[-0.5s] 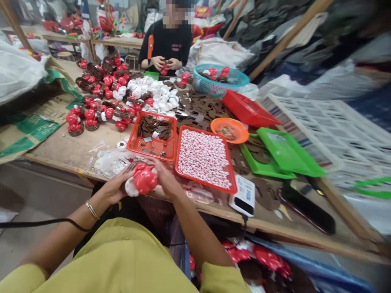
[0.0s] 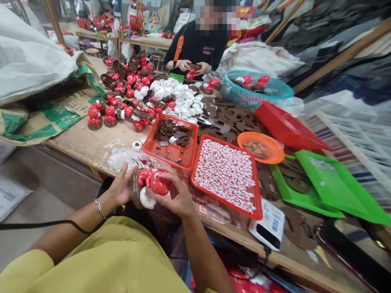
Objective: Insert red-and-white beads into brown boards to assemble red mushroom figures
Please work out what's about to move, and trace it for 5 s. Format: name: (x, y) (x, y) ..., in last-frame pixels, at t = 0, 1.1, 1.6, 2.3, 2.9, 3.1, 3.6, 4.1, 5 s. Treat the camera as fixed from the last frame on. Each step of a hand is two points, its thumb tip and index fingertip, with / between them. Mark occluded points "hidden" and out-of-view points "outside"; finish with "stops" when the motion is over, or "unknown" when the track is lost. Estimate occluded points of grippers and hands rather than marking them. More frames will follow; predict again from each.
red mushroom figure with brown base: (150, 186) (138, 174) (136, 173) (146, 188) (136, 179) (133, 179) (143, 178) (141, 174) (141, 175)
small bunch of red-and-white beads: hidden hidden hidden hidden hidden hidden (209, 166) (152, 168) (147, 171)
left hand: (129, 163)/(143, 166) (128, 163)/(138, 168) (125, 160)/(135, 161) (145, 178)/(149, 173) (134, 171)/(137, 168) (132, 171)/(135, 169) (141, 171)/(141, 169) (140, 166)/(137, 164) (139, 167)/(137, 166)
right hand: (153, 195)/(157, 176) (154, 187)/(157, 165) (129, 194)/(134, 180) (151, 177)/(150, 167) (219, 182)/(218, 178) (223, 174)/(225, 172) (226, 163)/(214, 160) (154, 166)/(152, 158) (151, 169)/(150, 157)

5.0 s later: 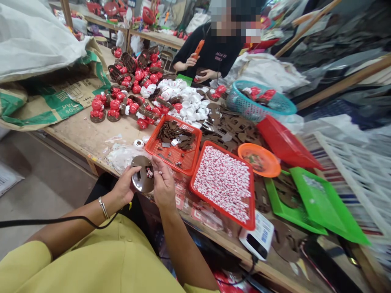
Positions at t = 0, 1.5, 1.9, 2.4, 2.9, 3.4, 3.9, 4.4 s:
red mushroom figure with brown base: (142, 174) (135, 170) (134, 170) (132, 168) (138, 173) (140, 174) (135, 175) (126, 171)
small bunch of red-and-white beads: (150, 172) (141, 168) (141, 167) (139, 167) (144, 173) (146, 173) (140, 172) (133, 171)
small bunch of red-and-white beads: hidden hidden hidden hidden hidden (183, 171) (152, 171) (122, 171)
left hand: (142, 167)/(139, 165) (132, 162)/(133, 161) (132, 162)/(132, 163) (129, 162)/(131, 161) (136, 167)/(137, 165) (136, 162)/(138, 164) (137, 163)/(136, 167) (127, 162)/(127, 164)
right hand: (154, 170)/(154, 157) (153, 177)/(145, 167) (144, 182)/(135, 171) (200, 175)/(198, 168) (208, 185)/(208, 186) (193, 164)/(187, 164) (144, 166)/(134, 157) (184, 163)/(180, 159)

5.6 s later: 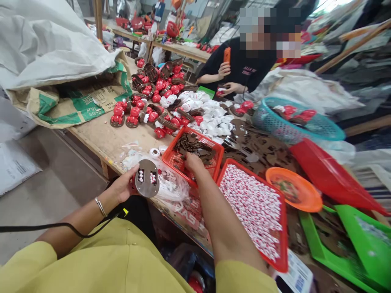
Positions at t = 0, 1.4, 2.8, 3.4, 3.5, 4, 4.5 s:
red mushroom figure with brown base: (146, 178) (134, 172) (143, 183) (144, 180) stops
small bunch of red-and-white beads: (153, 177) (140, 170) hidden hidden hidden (152, 178) (150, 179)
small bunch of red-and-white beads: (141, 176) (130, 170) (137, 180) (139, 180) hidden hidden hidden
left hand: (139, 164)/(145, 169) (127, 161)/(131, 164) (138, 170)/(144, 172) (137, 170)/(141, 172) stops
right hand: (185, 161)/(184, 158) (153, 175)/(151, 174) (153, 182)/(149, 177) (146, 186)/(144, 178) (143, 185)/(144, 180) (138, 183)/(140, 180) (143, 188)/(139, 175)

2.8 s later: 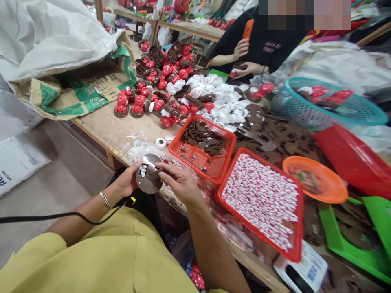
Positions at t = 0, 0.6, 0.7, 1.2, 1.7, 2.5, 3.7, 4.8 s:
left hand: (143, 161)/(150, 163) (142, 161)/(147, 163) (143, 162)/(146, 163) (143, 161)/(147, 163) (142, 159)/(146, 162) (144, 169)/(146, 162) (145, 162)/(144, 160) (143, 163)/(144, 162)
right hand: (159, 173)/(155, 167) (152, 176)/(150, 169) (149, 176)/(150, 170) (144, 174)/(146, 171) (149, 179)/(145, 166) (252, 181)/(245, 174) (173, 169)/(169, 165) (160, 181)/(154, 170)

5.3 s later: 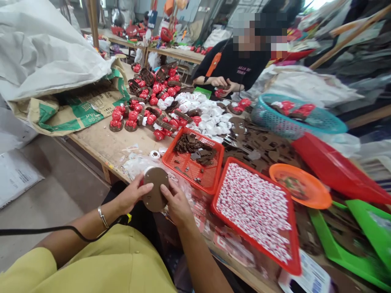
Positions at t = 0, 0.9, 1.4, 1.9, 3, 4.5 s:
red mushroom figure with brown base: (116, 121) (115, 131) (114, 137) (153, 176) (154, 189) (144, 181)

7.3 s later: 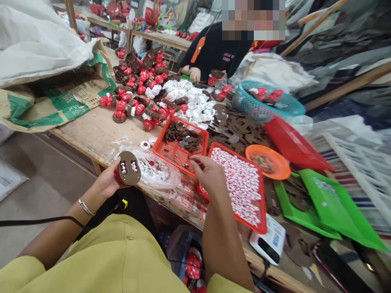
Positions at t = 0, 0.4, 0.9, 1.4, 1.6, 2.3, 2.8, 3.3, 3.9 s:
red mushroom figure with brown base: (128, 168) (128, 168) (135, 171) (136, 171) (136, 170) (137, 169) (139, 170) stops
small bunch of red-and-white beads: (134, 166) (134, 167) hidden hidden hidden (143, 165) (144, 167) (146, 171) (145, 173)
left hand: (121, 159)/(129, 159) (120, 158)/(128, 159) (129, 160)/(134, 162) (127, 161)/(136, 163) (127, 160)/(137, 160) (127, 159)/(138, 160) (131, 162)/(138, 164) stops
right hand: (188, 161)/(184, 160) (166, 169)/(163, 169) (141, 170)/(141, 164) (142, 166)/(138, 166) (141, 171)/(137, 169) (145, 176)/(137, 170) (139, 179)/(133, 176) (148, 180)/(141, 177) (137, 186)/(132, 180)

